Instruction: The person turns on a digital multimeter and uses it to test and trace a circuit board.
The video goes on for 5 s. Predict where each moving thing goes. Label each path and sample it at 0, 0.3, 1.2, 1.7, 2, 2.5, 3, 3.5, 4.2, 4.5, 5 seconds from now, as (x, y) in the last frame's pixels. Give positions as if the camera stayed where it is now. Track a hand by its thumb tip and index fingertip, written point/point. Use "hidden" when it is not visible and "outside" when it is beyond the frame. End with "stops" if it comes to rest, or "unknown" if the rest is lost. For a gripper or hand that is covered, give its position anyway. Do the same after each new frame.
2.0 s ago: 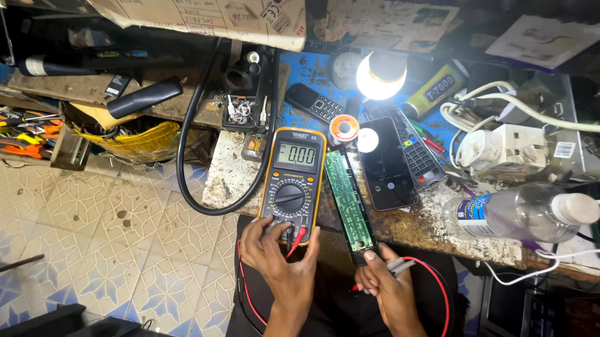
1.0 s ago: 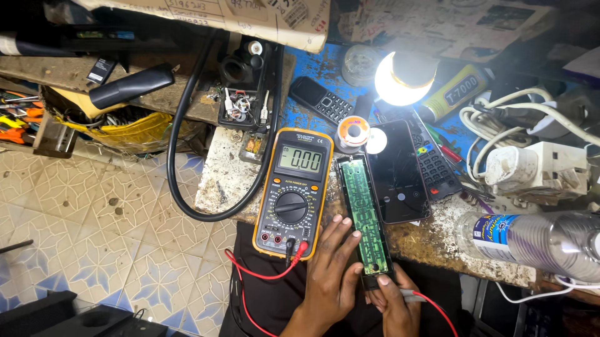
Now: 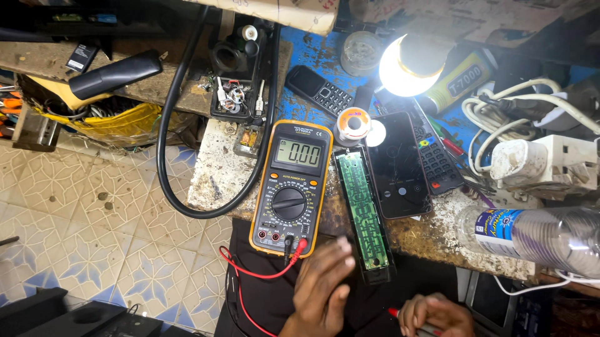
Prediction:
red-tipped grey test probe: (414, 322) (399, 335) (339, 329) (349, 331) (346, 330) (347, 332) (346, 331) (271, 308) (293, 254) (297, 250) (273, 246)
black-tipped grey test probe: hidden hidden (402, 323) (396, 323) (403, 328) (404, 329) (404, 329) (414, 317) (332, 274) (330, 269) (316, 235)
left hand: (342, 292)/(352, 266) (380, 324)/(388, 318) (348, 336)/(355, 310) (370, 328)/(368, 315) (368, 323)/(366, 315) (367, 326)/(367, 316) (367, 323)/(365, 316) (289, 310)/(294, 299) (287, 217)/(279, 211) (295, 205)/(277, 209) (272, 213)/(264, 195)
right hand: (434, 309)/(422, 317) outside/(423, 336) (426, 325)/(401, 325) (396, 331)/(400, 307) (393, 321)/(386, 307) (393, 321)/(388, 308) (392, 318)/(387, 307) (424, 330)/(399, 294) (335, 264)/(310, 221) (337, 270)/(307, 221) (304, 226)/(314, 224)

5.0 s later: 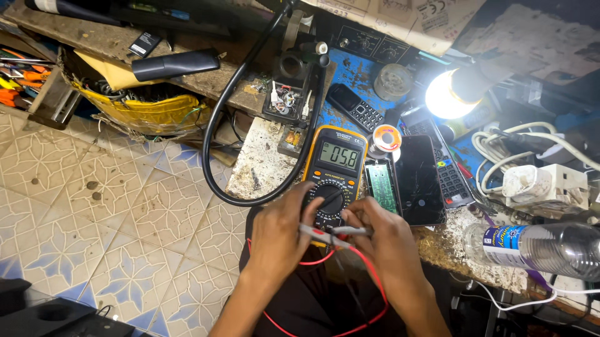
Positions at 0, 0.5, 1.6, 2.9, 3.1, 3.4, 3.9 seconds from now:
red-tipped grey test probe: (317, 234) (293, 237) (293, 237) (393, 325) (394, 319) (396, 308) (379, 294)
black-tipped grey test probe: (351, 230) (316, 195) (318, 207) (410, 320) (415, 311) (415, 301) hidden
left hand: (319, 204)/(312, 187) (315, 228)/(300, 185) (308, 224)/(295, 191) (393, 319)/(391, 335) (401, 312)/(390, 325) (403, 310)/(392, 312) (395, 285)/(387, 282)
right hand: (341, 221)/(350, 221) (324, 205)/(344, 206) (323, 203)/(333, 198) (424, 334)/(416, 326) (430, 327)/(422, 318) (427, 316)/(420, 307) (451, 309)/(435, 299)

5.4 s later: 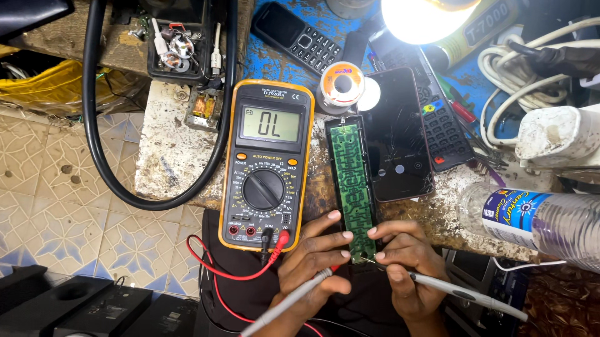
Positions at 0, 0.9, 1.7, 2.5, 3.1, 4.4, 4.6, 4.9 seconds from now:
green circuit board in black casing: (353, 190) (355, 188) (359, 185) (368, 184) (339, 192) (332, 206) stops
red-tipped grey test probe: (292, 299) (315, 313) (307, 309) (298, 303) (291, 308) (298, 317) stops
black-tipped grey test probe: (454, 290) (451, 292) (437, 288) (428, 254) (416, 251) (398, 252) stops
left hand: (346, 288)/(347, 258) (354, 301)/(346, 276) (336, 299)/(333, 271) (335, 291)/(329, 264) (320, 296)/(317, 269) (324, 304)/(323, 283) (320, 308)/(320, 284) (325, 305)/(329, 282)
right hand: (394, 268)/(379, 263) (391, 269)/(376, 257) (382, 267)/(374, 250) (363, 225)/(367, 206) (355, 229)/(348, 211) (345, 229)/(338, 215) stops

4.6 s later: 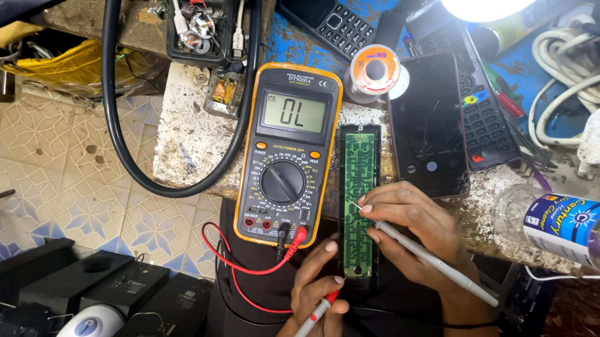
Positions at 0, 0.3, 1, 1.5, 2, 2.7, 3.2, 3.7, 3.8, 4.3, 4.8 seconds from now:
red-tipped grey test probe: (316, 315) (320, 316) (316, 308) (318, 303) (319, 301) (317, 304) (316, 302) (316, 305) stops
black-tipped grey test probe: (431, 259) (432, 259) (427, 218) (415, 216) (418, 214) (416, 214) (417, 222) stops
left hand: (340, 310)/(340, 284) (345, 307)/(348, 283) (340, 297)/(341, 282) (340, 291)/(344, 279) (340, 293)/(343, 278) (338, 292)/(343, 280) (337, 290)/(339, 279) (337, 293)/(341, 282) stops
right hand: (370, 231)/(364, 214) (369, 230)/(364, 213) (376, 175)/(371, 162) (369, 174)/(365, 163) (370, 173)/(372, 164) (369, 175)/(376, 168) (373, 180)/(376, 176) (372, 178)/(376, 173) (372, 179)/(377, 176) (369, 175)/(373, 171) (368, 181)/(372, 178)

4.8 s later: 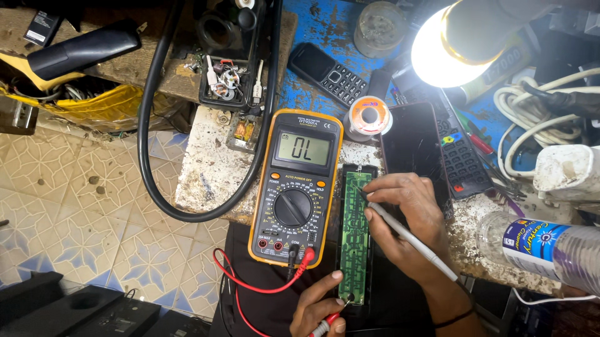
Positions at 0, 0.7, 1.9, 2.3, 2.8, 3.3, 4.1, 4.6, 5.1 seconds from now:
green circuit board in black casing: (355, 238) (356, 238) (355, 237) (355, 238) (355, 238) (356, 239) (355, 239) (357, 261) (354, 269)
red-tipped grey test probe: (322, 328) (321, 327) (320, 328) (320, 327) (319, 329) (319, 329) (318, 329) outside outside
black-tipped grey test probe: (412, 240) (413, 240) (415, 241) (414, 241) (415, 243) (417, 245) (417, 244) (425, 267) (434, 280)
left hand: (341, 317)/(343, 306) (340, 317)/(342, 306) (338, 316)/(342, 306) (339, 317)/(342, 306) (339, 318)/(341, 306) (338, 318)/(342, 307) (336, 318)/(340, 307) outside/(336, 333) outside/(331, 336)
right hand: (368, 207)/(371, 204) (368, 211)/(373, 208) (368, 210)/(373, 207) (368, 211)/(374, 207) (368, 213)/(374, 211) (369, 215)/(375, 213) (368, 215)/(375, 213) (386, 237)/(397, 231) (395, 254)/(399, 243)

